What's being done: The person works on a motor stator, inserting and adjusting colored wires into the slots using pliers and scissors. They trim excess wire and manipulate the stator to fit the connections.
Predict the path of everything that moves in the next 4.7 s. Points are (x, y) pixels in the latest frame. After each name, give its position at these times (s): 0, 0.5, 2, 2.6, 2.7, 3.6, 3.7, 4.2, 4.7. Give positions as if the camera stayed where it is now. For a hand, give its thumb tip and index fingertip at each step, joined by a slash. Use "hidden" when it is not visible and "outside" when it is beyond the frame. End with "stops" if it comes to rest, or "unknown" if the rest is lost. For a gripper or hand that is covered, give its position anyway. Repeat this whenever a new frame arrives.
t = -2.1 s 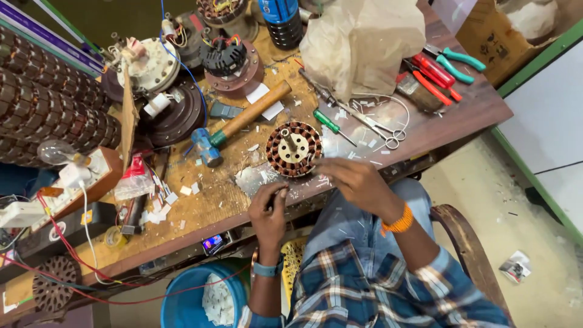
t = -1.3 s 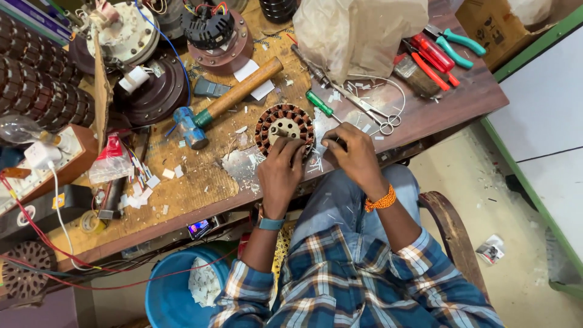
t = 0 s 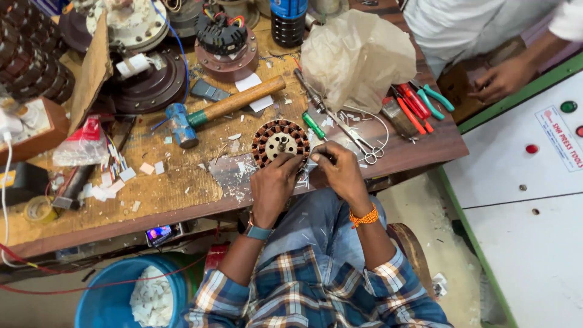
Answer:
round motor stator with copper windings: (281, 146) (280, 146) (277, 153) (284, 152) (285, 151) (286, 152) (286, 153) (292, 152) (294, 151)
small dark scraping blade: (328, 158) (329, 159) (317, 185) (328, 174) (327, 181) (326, 164) (327, 169) (331, 180) (333, 176)
left hand: (300, 164)/(303, 156) (300, 166)/(304, 159) (300, 176)/(302, 165) (306, 173)/(307, 167) (306, 171)/(308, 165) (307, 175)/(309, 169) (310, 175)/(310, 168) (315, 175)/(313, 165) (317, 174)/(316, 165)
right hand: (312, 156)/(316, 154) (313, 157)/(316, 156) (306, 182)/(308, 174) (317, 170)/(318, 165) (316, 177)/(317, 171) (316, 163)/(317, 156) (318, 167)/(318, 160) (318, 176)/(321, 170) (320, 173)/(323, 167)

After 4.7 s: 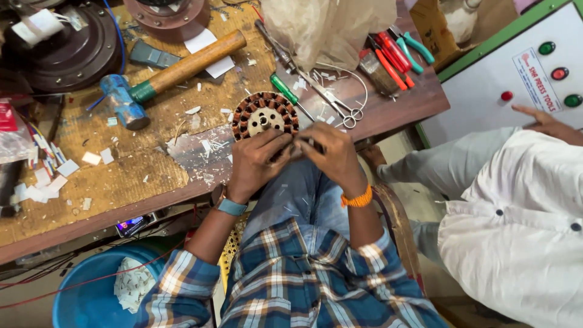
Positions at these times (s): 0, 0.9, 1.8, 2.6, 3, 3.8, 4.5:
round motor stator with copper windings: (265, 121) (263, 120) (261, 124) (264, 124) (265, 123) (251, 122) (254, 122)
red wire with white sleeve: hidden hidden (286, 176) (290, 175) (285, 176) (275, 177) (274, 179)
small dark scraping blade: (312, 144) (312, 153) (310, 152) (304, 151) (302, 144) (298, 129) hidden
left hand: (294, 144)/(292, 134) (291, 146)/(287, 136) (289, 138)/(284, 137) (294, 137)/(287, 137) (292, 141)/(287, 132) (278, 139)/(275, 131) (275, 141)/(273, 135)
right hand: (297, 142)/(300, 135) (298, 149)/(297, 140) (302, 146)/(299, 131) (307, 147)/(300, 133) (309, 134)/(303, 126) (286, 127)/(286, 122) (290, 142)/(290, 131)

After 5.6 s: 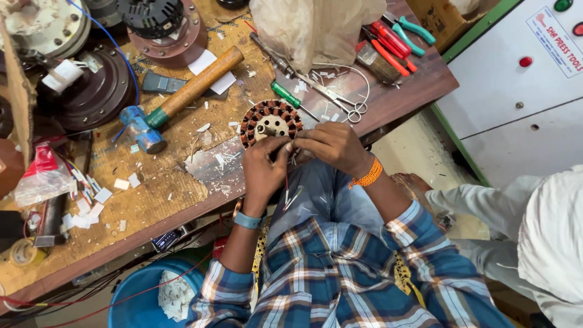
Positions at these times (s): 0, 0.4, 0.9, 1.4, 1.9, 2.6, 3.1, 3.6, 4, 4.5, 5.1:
round motor stator with copper windings: (271, 128) (272, 125) (272, 127) (272, 127) (268, 126) (270, 130) (268, 126) (274, 129) (275, 131) (266, 136) (249, 133)
red wire with white sleeve: (287, 185) hidden hidden hidden hidden hidden hidden hidden (281, 155) stops
small dark scraping blade: hidden hidden hidden hidden hidden hidden hidden hidden (337, 199) (328, 185) (331, 187)
left hand: (287, 145)/(289, 137) (290, 145)/(289, 136) (284, 149)/(288, 139) (287, 150)/(287, 140) (280, 149)/(281, 140) (285, 147)/(287, 139) (287, 146)/(287, 135) (283, 160)/(278, 146) (273, 140)/(259, 106) (270, 129)/(262, 112) (254, 125)/(242, 112)
right hand: (302, 153)/(298, 142) (300, 142)/(300, 133) (301, 148)/(293, 137) (298, 150)/(294, 139) (294, 157)/(296, 139) (286, 146)/(300, 154) (293, 151)/(292, 143) (298, 145)/(298, 151) (319, 194)/(322, 199) (315, 178)/(316, 168) (310, 182)/(316, 175)

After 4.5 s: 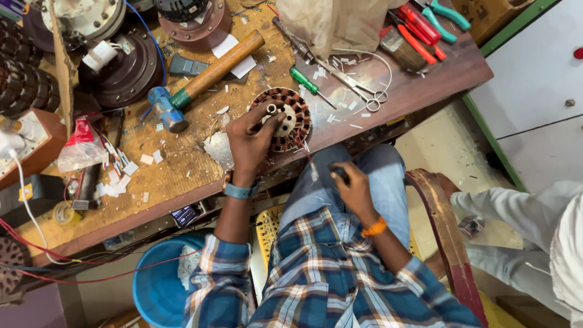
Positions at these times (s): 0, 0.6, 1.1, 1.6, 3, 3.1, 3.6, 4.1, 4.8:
round motor stator with copper windings: (279, 119) (262, 116) (259, 109) stops
yellow wire with white sleeve: hidden hidden hidden (316, 177) (325, 167) (320, 167) (316, 170) (315, 162) (135, 156)
small dark scraping blade: (340, 173) (343, 176) (328, 193) hidden (372, 171) (367, 171) (363, 175) (343, 162) (291, 123)
left hand: (283, 112)/(275, 95) (267, 108)/(255, 94) (308, 201)/(305, 177) (287, 179)/(287, 171) (284, 102)/(296, 91) (284, 100)/(295, 88) (271, 82)/(270, 76) (312, 169)/(311, 155) (131, 157)/(151, 153)
right hand: (326, 165)/(328, 156) (322, 170)/(329, 163) (313, 195)/(311, 185) (341, 186)/(328, 186) (349, 167)/(352, 167) (344, 166)/(347, 167) (347, 170)/(344, 170) (324, 163)/(326, 163) (278, 124)/(282, 114)

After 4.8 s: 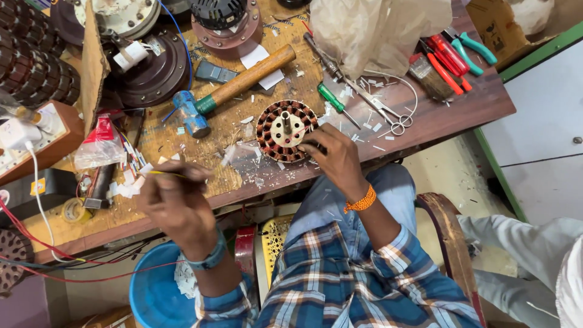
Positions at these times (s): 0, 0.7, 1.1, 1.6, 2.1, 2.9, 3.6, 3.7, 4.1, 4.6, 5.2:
round motor stator with copper windings: (287, 130) (289, 131) (292, 130) (291, 132) (289, 130) (299, 127) (302, 129) (303, 129) (303, 130) (304, 131) (308, 133)
small dark scraping blade: (315, 146) (340, 151) (353, 148) (348, 144) (334, 130) (338, 149) (343, 167) (346, 158) (349, 156) stops
left hand: (165, 174)/(183, 171) (313, 139)/(317, 130) (315, 147)/(321, 139) (316, 149)/(318, 142) (317, 148)/(316, 141) (324, 151)/(323, 143) (329, 151)/(325, 144) (329, 154)/(326, 147) (331, 156)/(327, 148) (330, 155)/(329, 148) (331, 157)/(331, 151)
right hand: (303, 146)/(307, 136) (334, 146)/(334, 141) (340, 145)/(342, 141) (337, 142)/(342, 139) (327, 128)/(333, 122) (334, 144)/(336, 139) (335, 159)/(337, 151) (338, 154)/(339, 145) (338, 157)/(340, 151) (343, 150)/(344, 143) (340, 150)/(342, 144)

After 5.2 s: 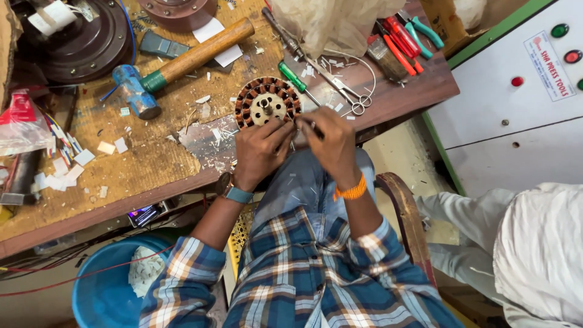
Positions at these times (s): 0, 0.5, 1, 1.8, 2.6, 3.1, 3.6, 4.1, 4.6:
small dark scraping blade: (313, 128) (309, 119) (306, 120) (311, 124) (315, 121) (315, 130) (314, 128) (314, 130) (314, 133)

